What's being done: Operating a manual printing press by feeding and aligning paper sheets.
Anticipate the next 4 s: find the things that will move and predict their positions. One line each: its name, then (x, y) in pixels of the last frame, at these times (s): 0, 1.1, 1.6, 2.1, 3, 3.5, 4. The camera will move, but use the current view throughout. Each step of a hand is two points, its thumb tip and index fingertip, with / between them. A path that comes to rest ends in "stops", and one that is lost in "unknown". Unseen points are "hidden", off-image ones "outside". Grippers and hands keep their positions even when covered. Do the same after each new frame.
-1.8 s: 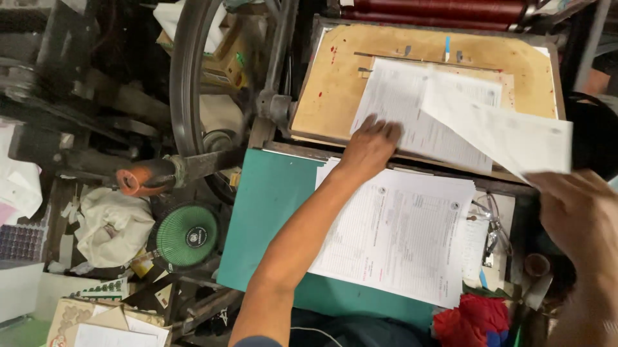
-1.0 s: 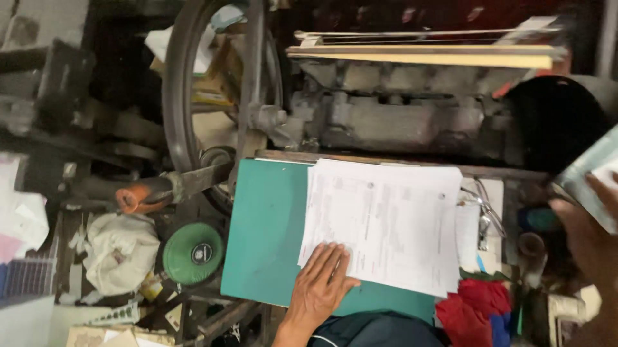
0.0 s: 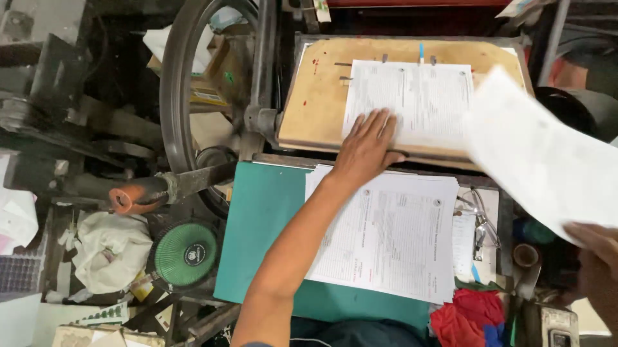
printed form sheet: (409, 104) (378, 241) (378, 241) (378, 241) hidden hidden hidden
printed form sheet: (546, 159) hidden hidden (409, 108) (371, 242) (393, 246) (393, 246)
printed form sheet: hidden hidden outside (518, 163) hidden hidden (424, 112)
printed form sheet: hidden hidden hidden hidden hidden outside (551, 196)
left hand: (402, 154)/(393, 118) (340, 294)/(330, 266) (341, 274)/(337, 253) (398, 158)/(380, 118) (334, 289)/(321, 262) (353, 275)/(346, 254) (411, 163)/(399, 123)

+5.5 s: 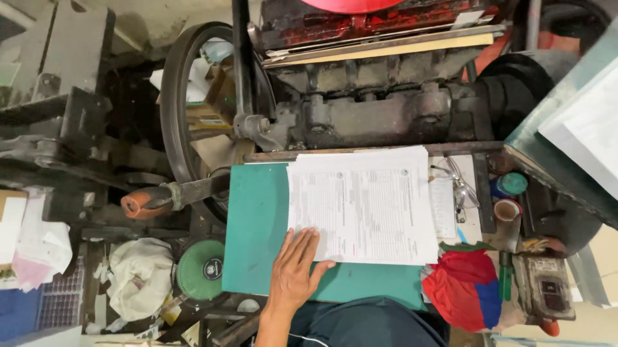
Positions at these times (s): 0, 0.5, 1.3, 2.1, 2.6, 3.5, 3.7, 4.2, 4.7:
printed form sheet: hidden (371, 81) (355, 197) (363, 204) (363, 204) hidden hidden hidden hidden
printed form sheet: (587, 125) (467, 101) (377, 82) (375, 82) (374, 83) (368, 210) stops
printed form sheet: hidden hidden hidden (595, 121) (505, 124) (367, 62) (368, 65) (371, 75) (372, 84)
printed form sheet: hidden hidden hidden hidden hidden hidden hidden (609, 132) (527, 116)
left hand: (332, 261)/(315, 233) (373, 140)/(358, 109) (312, 246)/(317, 225) (308, 225)/(284, 199) (368, 137)/(351, 106) (327, 249)/(325, 229) (347, 268)/(331, 236) (350, 255)/(334, 226) (373, 127)/(357, 98)

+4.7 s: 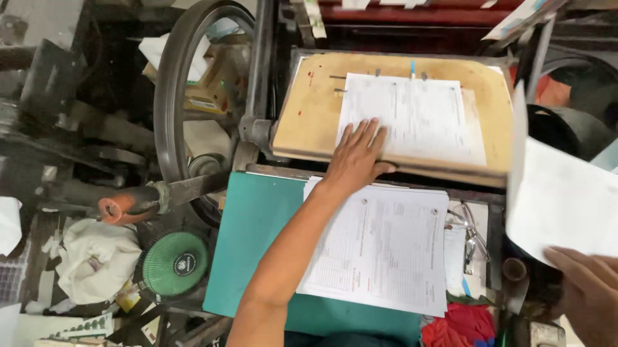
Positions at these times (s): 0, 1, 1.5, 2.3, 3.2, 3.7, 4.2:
printed form sheet: (402, 117) (365, 242) (372, 244) (372, 244) hidden hidden hidden
printed form sheet: (565, 198) hidden hidden (392, 150) (375, 243) stops
printed form sheet: hidden hidden outside (420, 113) hidden hidden (405, 114)
left hand: (394, 165)/(383, 129) (322, 293)/(318, 269) (343, 291)/(335, 265) (352, 167)/(358, 152) (310, 270)/(292, 244) (316, 257)/(303, 231) (397, 158)/(385, 120)
right hand: (553, 273)/(552, 254) (510, 210)/(533, 191) unknown

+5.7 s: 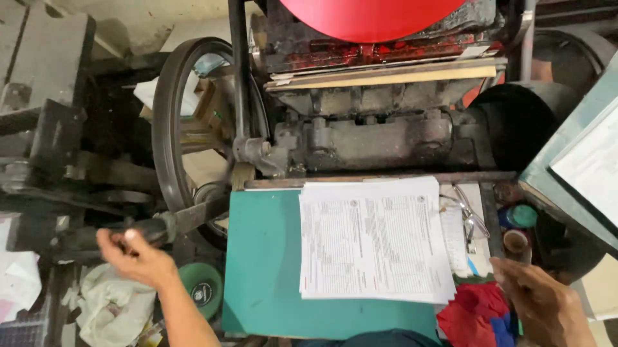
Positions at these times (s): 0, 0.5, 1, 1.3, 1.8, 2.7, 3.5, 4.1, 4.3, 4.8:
press lever with orange handle: (135, 237) (136, 140) (167, 73) stops
stack of printed forms: (374, 240) (374, 240) (374, 240) (374, 240) (377, 247) (378, 248) (391, 284) (386, 340) (387, 344) (387, 299)
printed form sheet: hidden (387, 114) (399, 121) (405, 215) (379, 250) (379, 251) hidden hidden hidden hidden
left hand: (122, 238)/(101, 238) (138, 123)/(118, 123) (250, 156)/(244, 140) (297, 226)/(299, 216) (311, 242)/(292, 217) (313, 246)/(296, 223) (342, 288)/(329, 267) outside/(301, 340) outside/(299, 337) (322, 336)/(306, 311)
right hand: (497, 280)/(499, 265) (443, 208)/(448, 180) (429, 164)/(424, 144) (447, 254)/(426, 244) (435, 254)/(455, 234) (432, 255)/(443, 235) (431, 278)/(447, 280) outside/(451, 326) outside/(453, 323) (449, 321)/(450, 296)

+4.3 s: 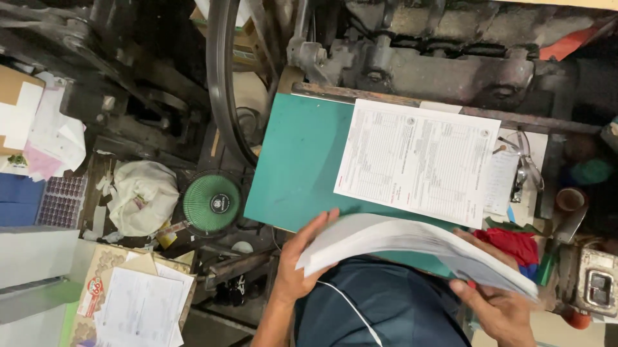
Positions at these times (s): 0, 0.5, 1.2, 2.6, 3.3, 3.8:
stack of printed forms: (410, 243) (418, 205) (409, 237) (410, 236) (410, 232) (417, 161)
left hand: (336, 254)/(326, 217) (347, 224)/(336, 197) (342, 247)/(333, 206) (343, 237)/(331, 218) (339, 233)/(330, 218) (364, 151)/(358, 135)
right hand: (468, 276)/(478, 247) (474, 244)/(480, 223) (464, 273)/(505, 236) (457, 255)/(473, 236) (453, 255)/(464, 245) (469, 175)/(470, 162)

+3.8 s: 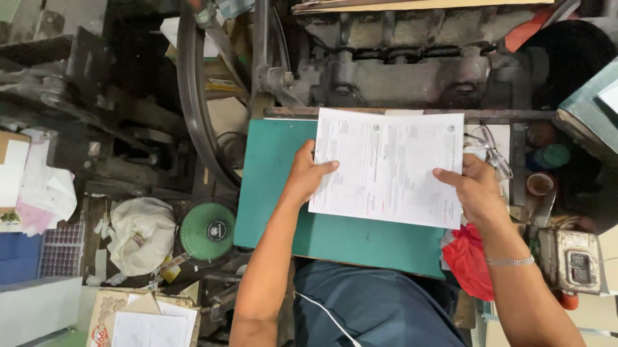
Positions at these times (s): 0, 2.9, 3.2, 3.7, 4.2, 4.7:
press lever with orange handle: (198, 6) (198, 6) (207, 13) (191, 24) (176, 127) (176, 127)
printed form sheet: hidden hidden (444, 68) (403, 63) hidden hidden
left hand: (336, 164)/(330, 149) (284, 83)/(278, 72) (231, 18)/outside (222, 54)/(196, 26) (215, 185)/(178, 174) (323, 166)/(320, 152)

